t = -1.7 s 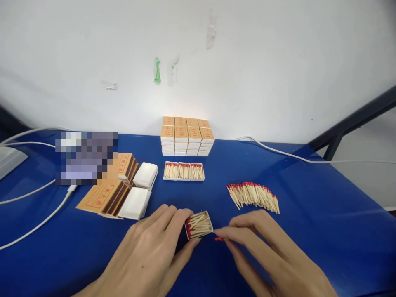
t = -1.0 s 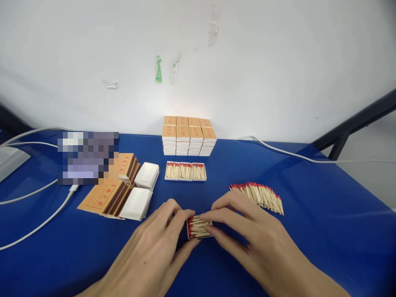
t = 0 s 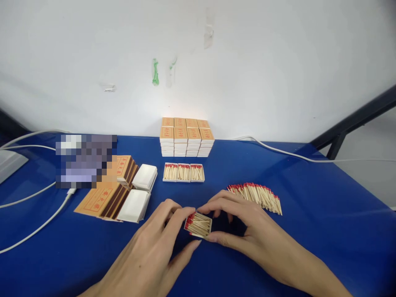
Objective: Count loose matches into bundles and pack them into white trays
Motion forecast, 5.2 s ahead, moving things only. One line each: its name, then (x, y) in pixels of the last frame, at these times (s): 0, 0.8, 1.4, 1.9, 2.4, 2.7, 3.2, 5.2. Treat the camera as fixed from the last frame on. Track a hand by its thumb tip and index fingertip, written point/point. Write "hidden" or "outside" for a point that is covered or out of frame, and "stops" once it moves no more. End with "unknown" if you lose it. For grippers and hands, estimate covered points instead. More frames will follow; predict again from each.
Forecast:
white tray filled with matches: (198, 224) (201, 224) (202, 223) (200, 226) (201, 228) (201, 227) (207, 219) (210, 172)
left hand: (193, 237)/(198, 216) (183, 240)/(194, 204) (186, 235)/(195, 208) (190, 236)/(202, 214) (190, 236)/(203, 226) (192, 237)/(202, 214) (186, 238)/(201, 215) (165, 234)/(174, 213)
right hand: (206, 233)/(199, 217) (210, 236)/(193, 217) (207, 233)/(192, 223) (211, 227)/(203, 227) (205, 226)/(205, 229) (206, 232)/(204, 227) (209, 227)/(208, 204) (219, 178)/(214, 158)

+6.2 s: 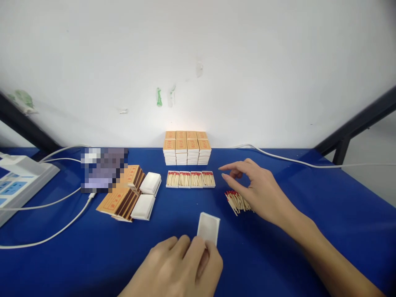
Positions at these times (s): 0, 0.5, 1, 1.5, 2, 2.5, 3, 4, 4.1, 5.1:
empty white tray: (208, 230) (203, 226) (203, 229) stops
left hand: (194, 256)/(210, 247) (200, 239)/(205, 227) (193, 240)/(203, 232) (198, 235)/(206, 224) (192, 233)/(203, 223) (191, 234)/(203, 220) (192, 234)/(202, 220) (192, 234)/(204, 222) (193, 234)/(204, 222) (192, 231)/(204, 218)
right hand: (224, 175)/(220, 171) (224, 174)/(219, 172) (228, 171)/(224, 171) (227, 173)/(224, 172) (225, 174)/(221, 174) (224, 175)/(220, 175) (234, 175)/(231, 173) (230, 201)/(230, 204) (229, 202)/(229, 206) (233, 200)/(235, 204)

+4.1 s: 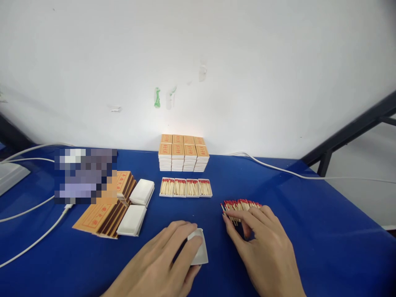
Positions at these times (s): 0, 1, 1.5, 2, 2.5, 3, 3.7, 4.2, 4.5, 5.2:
small bundle of red-tipped matches: hidden (222, 220) (220, 219) (215, 221) (218, 218) (216, 220) (209, 221) (203, 224) stops
left hand: (190, 255)/(202, 240) (188, 250)/(202, 234) (190, 250)/(202, 233) (187, 250)/(202, 232) (188, 249)/(204, 233) (189, 249)/(204, 232) (188, 250)/(204, 231) (187, 253)/(203, 235) (196, 257)/(203, 231) (190, 251)/(205, 227)
right hand: (228, 215)/(227, 219) (232, 213)/(234, 216) (223, 214)/(230, 219) (215, 220)/(226, 229) (222, 216)/(232, 229) (220, 228)/(225, 235) (218, 219)/(218, 231) (236, 230)/(244, 232) (235, 228)/(240, 232) (231, 222)/(234, 221)

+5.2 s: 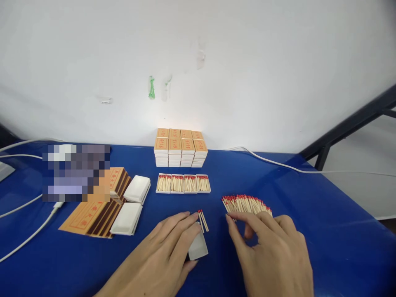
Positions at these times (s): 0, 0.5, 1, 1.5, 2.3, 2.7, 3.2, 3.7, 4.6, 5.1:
right hand: (230, 218)/(232, 217) (233, 212)/(229, 219) (218, 227)/(219, 229) (232, 211)/(231, 214) (218, 231)/(226, 239) (221, 240)/(230, 244) (215, 231)/(221, 234) (220, 221)/(222, 233) (230, 209)/(228, 213) (219, 219)/(221, 221)

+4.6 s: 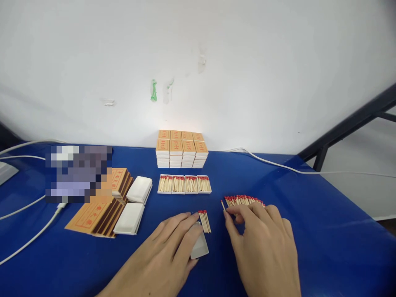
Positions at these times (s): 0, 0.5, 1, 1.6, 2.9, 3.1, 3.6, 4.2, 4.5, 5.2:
right hand: (231, 208)/(229, 212) (221, 218)/(223, 220) (233, 210)/(230, 215) (215, 226)/(221, 236) (233, 210)/(231, 212) (233, 208)/(234, 207) (225, 211)/(227, 223) (209, 215)/(217, 234) (235, 208)/(236, 212) (218, 217)/(221, 233)

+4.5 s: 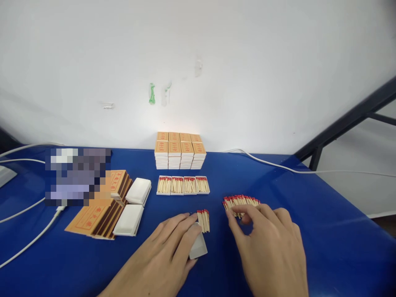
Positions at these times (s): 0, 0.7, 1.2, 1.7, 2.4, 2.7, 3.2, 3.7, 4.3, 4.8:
right hand: (232, 208)/(233, 212) (216, 217)/(219, 232) (206, 216)/(214, 237) (235, 209)/(237, 216) (218, 212)/(220, 224) (229, 208)/(229, 211) (230, 208)/(230, 215) (216, 213)/(223, 229) (207, 215)/(214, 236) (205, 216)/(214, 237)

